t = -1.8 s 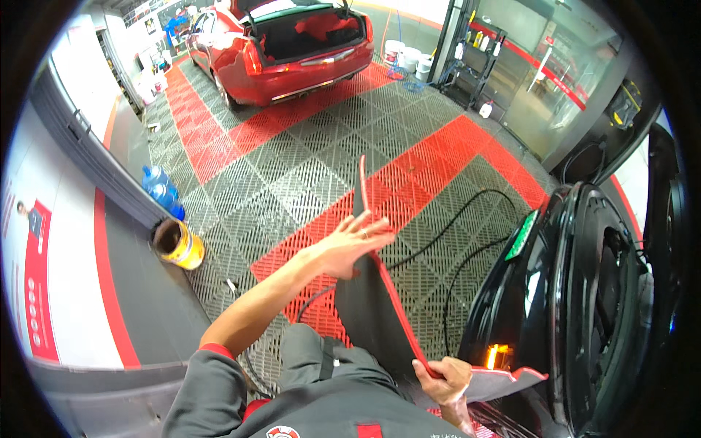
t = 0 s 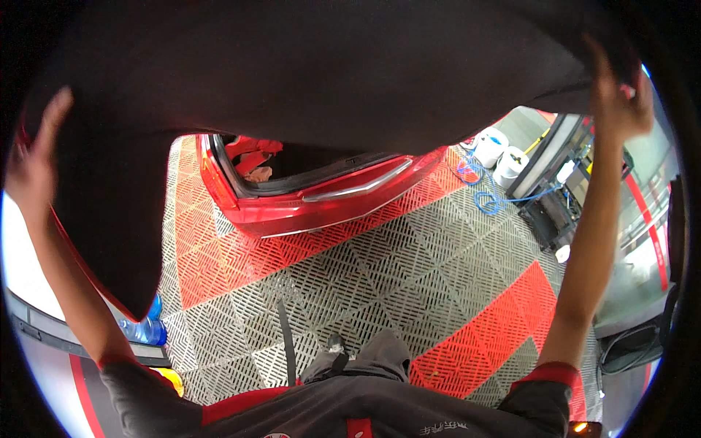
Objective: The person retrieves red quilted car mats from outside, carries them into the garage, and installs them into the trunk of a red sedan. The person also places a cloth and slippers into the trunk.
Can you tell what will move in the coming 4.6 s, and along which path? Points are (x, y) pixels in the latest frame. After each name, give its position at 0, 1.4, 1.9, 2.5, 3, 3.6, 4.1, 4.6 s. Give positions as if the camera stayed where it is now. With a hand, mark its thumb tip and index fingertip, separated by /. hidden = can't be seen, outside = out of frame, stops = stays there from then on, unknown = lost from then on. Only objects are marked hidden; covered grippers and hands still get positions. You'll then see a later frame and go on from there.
red quilted trunk mat: (329, 77) (354, 175) (349, 147) (357, 115) (337, 141) (325, 119) (323, 111) (310, 116)
left hand: (63, 144)/(67, 122) (271, 301)/(284, 295) (257, 207)/(241, 207) (280, 153)/(268, 154) (276, 188)/(268, 189) (262, 166)/(254, 170) (272, 136)/(261, 138) (254, 147)/(250, 154)
right hand: (586, 66)/(605, 70) (457, 143)/(449, 137) (456, 138)/(456, 138) (437, 118)/(436, 115) (408, 132)/(410, 131) (413, 103)/(421, 101) (407, 96)/(416, 92) (370, 95)/(375, 96)

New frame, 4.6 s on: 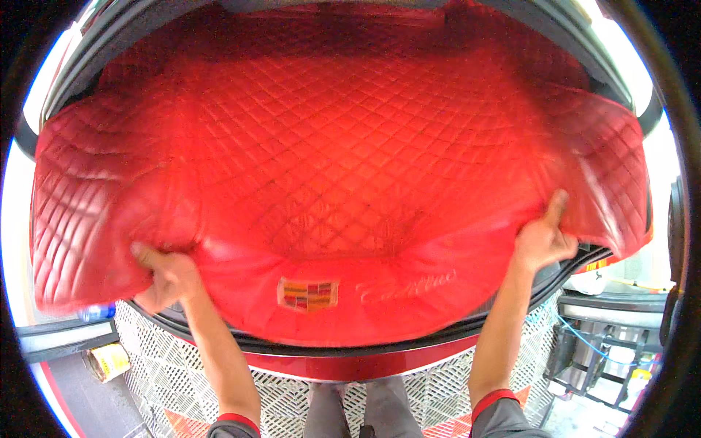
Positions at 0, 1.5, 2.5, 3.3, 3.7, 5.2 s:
red quilted trunk mat: (345, 175) (454, 199) (469, 160) (432, 140) (421, 119) (365, 170)
black fabric bag: (562, 199) (562, 199) (592, 241) (608, 266) (606, 216) (581, 193)
left hand: (129, 243)/(126, 251) (479, 219)/(448, 170) (501, 183)/(474, 134) (539, 211)/(545, 197) (532, 199)/(534, 184) (216, 222)/(210, 190)
right hand: (566, 194)/(567, 196) (486, 258)/(488, 241) (640, 319)/(649, 306) (631, 359)/(633, 357) (594, 273)/(631, 237) (537, 210)/(551, 179)

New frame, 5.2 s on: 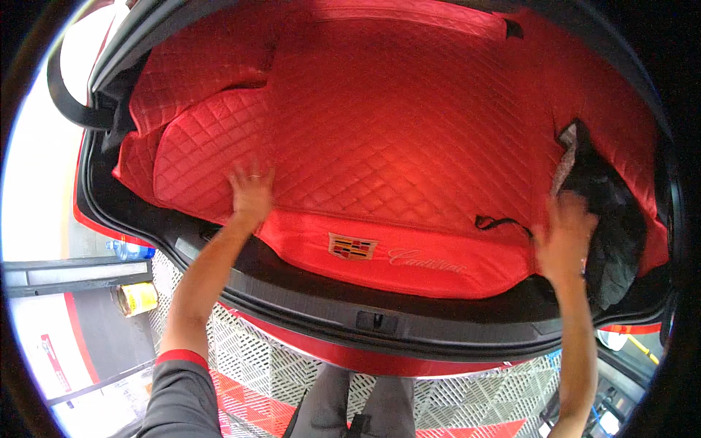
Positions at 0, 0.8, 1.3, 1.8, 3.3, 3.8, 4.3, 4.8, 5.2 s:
red quilted trunk mat: (383, 153) (377, 135) (314, 168) (314, 168) hidden hidden hidden hidden hidden
left hand: (276, 191)/(279, 165) (226, 161)/(214, 145) (192, 270)/(189, 264) (240, 420)/(246, 416) (154, 72)/(153, 73) (213, 2)/(213, 3) outside (204, 0)/(204, 2) (206, 3)/(206, 3)
right hand: (550, 231)/(565, 199) (540, 268)/(545, 259) (553, 305)/(563, 295) (289, 337)/(290, 329) (167, 45)/(171, 43) outside outside outside outside

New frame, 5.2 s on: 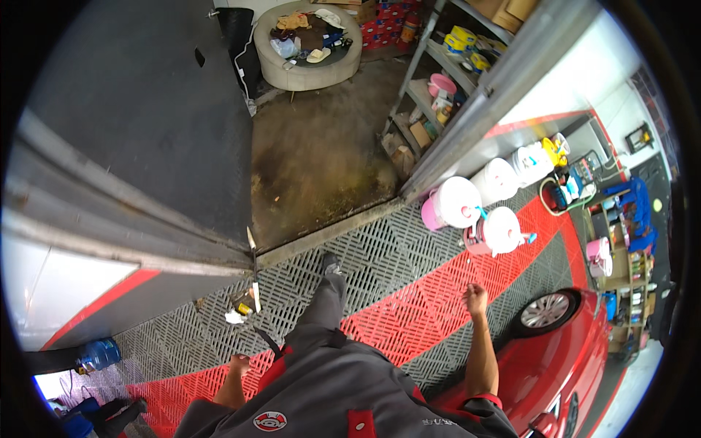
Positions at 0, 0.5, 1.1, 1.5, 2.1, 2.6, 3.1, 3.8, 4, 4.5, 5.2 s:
woven straw hat with green packet: (292, 21) (292, 21) (292, 21) (292, 21) (292, 21) (285, 24) (290, 19) outside (302, 13) (329, 43) (333, 40)
dark purple sun visor: hidden (277, 31) (277, 31) (277, 31) (277, 31) (279, 30) (288, 38) (312, 56) (311, 51) (316, 63) (320, 69)
brown cloth: (311, 36) (311, 36) (311, 36) (311, 36) (311, 36) (311, 36) (311, 36) (311, 36) (311, 36) (311, 36) (294, 27)
blue umbrella: hidden (323, 37) (323, 37) (323, 37) (323, 37) (323, 37) (323, 37) hidden hidden hidden (303, 21)
left hand: (247, 358)/(247, 360) (277, 141)/(278, 141) (269, 130)/(273, 130) (287, 66)/(286, 69) (290, 39)/(283, 45) (281, 36)/(278, 40) (289, 47)/(288, 51) (324, 69)/(329, 68) (323, 63)/(328, 61) (330, 64)/(332, 66) (324, 44)/(325, 43)
right hand: (466, 287)/(463, 289) (435, 247)/(427, 250) (385, 59)/(383, 61) (379, 55)/(378, 58) (361, 25)/(360, 27) (288, 24)/(281, 17) (298, 14)/(291, 11) outside (306, 6)/(300, 6) (326, 38)/(322, 37) (330, 34)/(323, 36)

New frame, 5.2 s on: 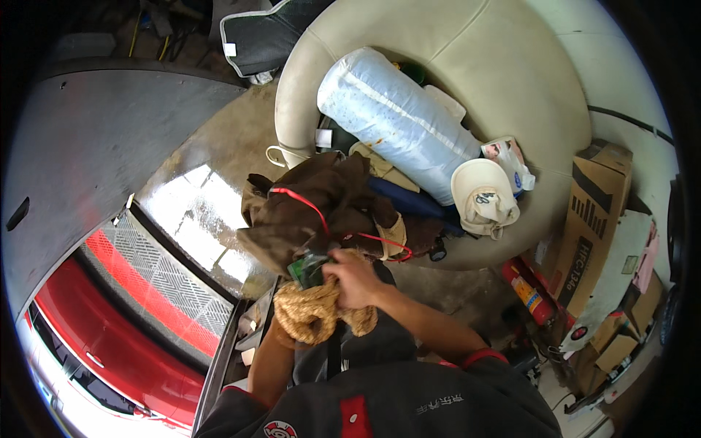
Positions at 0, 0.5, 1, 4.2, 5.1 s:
woven straw hat with green packet: (318, 307) (388, 246) (387, 256) (45, 151) (34, 139)
dark purple sun visor: (302, 236) (292, 244) (289, 250) (26, 166) hidden
brown cloth: (307, 208) (322, 195) (319, 204) (34, 146) (28, 135)
blue umbrella: (403, 199) hidden hidden (34, 139) hidden
left hand: (308, 283)/(320, 279) (339, 247)/(338, 249) (336, 243)/(348, 235) (34, 156)/(35, 151) (27, 140)/(28, 137)
right hand: (343, 299)/(335, 279) (398, 233)/(395, 216) (399, 241)/(387, 220) (31, 152)/(33, 149) unknown

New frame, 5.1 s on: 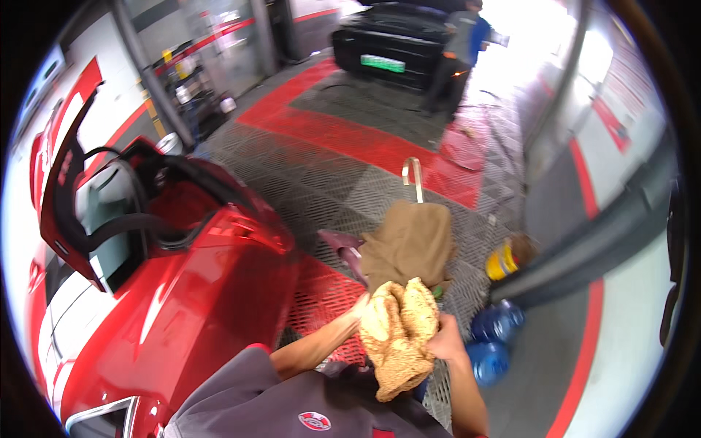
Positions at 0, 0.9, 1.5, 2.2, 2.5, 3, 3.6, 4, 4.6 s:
woven straw hat with green packet: (399, 334) (281, 207) (234, 224) (172, 266) (172, 266) (172, 266) (172, 266) hidden hidden
dark purple sun visor: (345, 252) (216, 202) hidden hidden hidden hidden hidden hidden hidden
brown cloth: (409, 246) (234, 192) (185, 272) (164, 293) (164, 293) (164, 293) hidden hidden hidden
blue umbrella: (419, 199) (246, 163) (219, 190) hidden hidden hidden hidden hidden hidden
left hand: (396, 288)/(410, 294) (243, 196)/(253, 191) (217, 221)/(222, 220) (172, 257)/(177, 259) (241, 189)/(244, 187) (331, 141)/(332, 138) (430, 160)/(432, 154) (456, 244)/(456, 242) outside
right hand: (410, 339)/(414, 322) (257, 142)/(255, 142) (189, 171)/(183, 181) (192, 201)/(191, 205) (213, 173)/(209, 178) (256, 139)/(260, 146) (288, 192)/(287, 186) (322, 361)/(314, 353) outside

